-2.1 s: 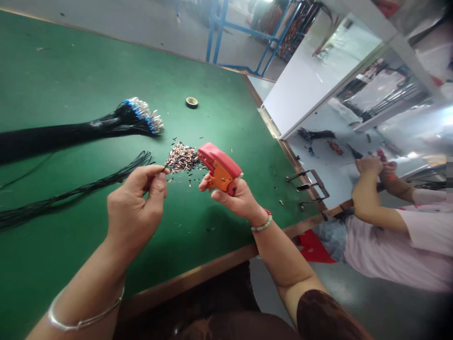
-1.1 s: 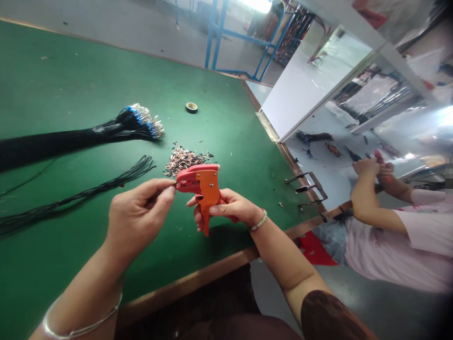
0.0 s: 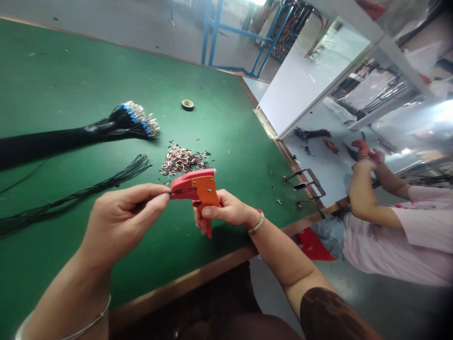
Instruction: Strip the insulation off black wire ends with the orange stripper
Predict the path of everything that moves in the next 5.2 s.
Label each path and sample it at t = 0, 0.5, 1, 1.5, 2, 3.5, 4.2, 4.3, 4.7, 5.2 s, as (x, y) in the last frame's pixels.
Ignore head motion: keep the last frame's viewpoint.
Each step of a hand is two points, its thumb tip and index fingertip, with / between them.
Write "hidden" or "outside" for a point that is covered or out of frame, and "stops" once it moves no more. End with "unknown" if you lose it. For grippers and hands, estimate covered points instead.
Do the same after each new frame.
orange and red wire stripper: (203, 193) (210, 182) (206, 183) (207, 178) (210, 178) (207, 187) (207, 188) (207, 188) (206, 187) (212, 177)
short black wire: (168, 193) (167, 178) (170, 180) (161, 176) (168, 176) (172, 187) (168, 188) (168, 188) (169, 188) (169, 178)
left hand: (166, 198)/(172, 198) (160, 185)/(164, 179) (169, 185)/(171, 180) (162, 181)/(164, 179) (165, 182)/(167, 178) (170, 190)/(175, 188) (166, 190)/(169, 192) (166, 190)/(169, 193) (167, 190)/(170, 192) (168, 185)/(169, 185)
right hand: (201, 214)/(199, 218) (203, 199)/(203, 205) (196, 198)/(197, 202) (200, 198)/(197, 192) (202, 196)/(193, 194) (205, 206)/(204, 216) (202, 205)/(201, 211) (201, 205)/(199, 211) (197, 206)/(198, 210) (196, 199)/(198, 198)

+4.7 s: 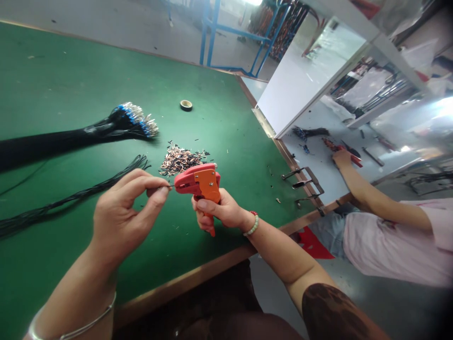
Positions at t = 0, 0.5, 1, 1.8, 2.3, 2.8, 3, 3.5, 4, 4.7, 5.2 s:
orange and red wire stripper: (205, 186) (211, 176) (220, 171) (214, 174) (217, 172) (231, 163) (229, 163) (215, 171) (237, 163) (111, 136) (122, 167)
short black wire: (168, 187) (168, 178) (191, 194) (194, 195) (194, 194) (196, 196) (189, 188) (156, 178) (164, 188) (175, 202) (175, 202)
left hand: (166, 189)/(169, 191) (167, 184)/(169, 184) (189, 196)/(191, 198) (193, 198)/(194, 201) (198, 196)/(196, 206) (194, 195)/(195, 198) (189, 190)/(189, 192) (157, 174)/(151, 174) (188, 196)/(184, 195) (160, 180)/(147, 162) (148, 187)/(147, 174)
right hand: (196, 205)/(197, 209) (195, 198)/(197, 197) (198, 191)/(202, 185) (194, 194)/(198, 189) (196, 191)/(199, 189) (210, 176)/(213, 175) (212, 179)/(214, 172) (203, 199)/(198, 177) (221, 174)/(216, 177) (185, 196)/(186, 182) (185, 188)/(186, 188)

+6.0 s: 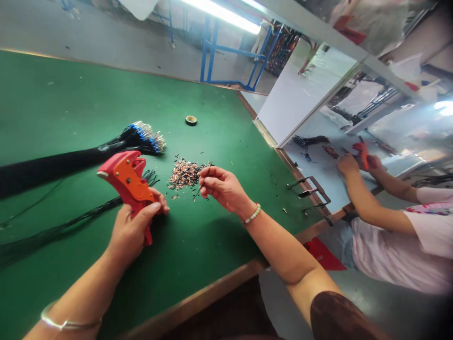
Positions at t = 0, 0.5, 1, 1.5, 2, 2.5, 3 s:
orange and red wire stripper: (132, 185) (155, 188) (145, 196) (153, 199) stops
short black wire: (199, 187) (211, 174) (216, 175) (216, 173) (207, 178) (202, 179) (200, 180)
left hand: (161, 201)/(158, 196) (171, 204)/(168, 201) (169, 213)/(176, 210) (167, 221)/(182, 219) (169, 225)/(185, 219) (170, 224)/(184, 221) (170, 221)/(185, 222)
right hand: (203, 179)/(202, 176) (215, 166)/(212, 165) (222, 179)/(216, 176) (227, 167)/(218, 168) (213, 170)/(210, 172) (207, 172)/(205, 174) (205, 174)/(203, 176)

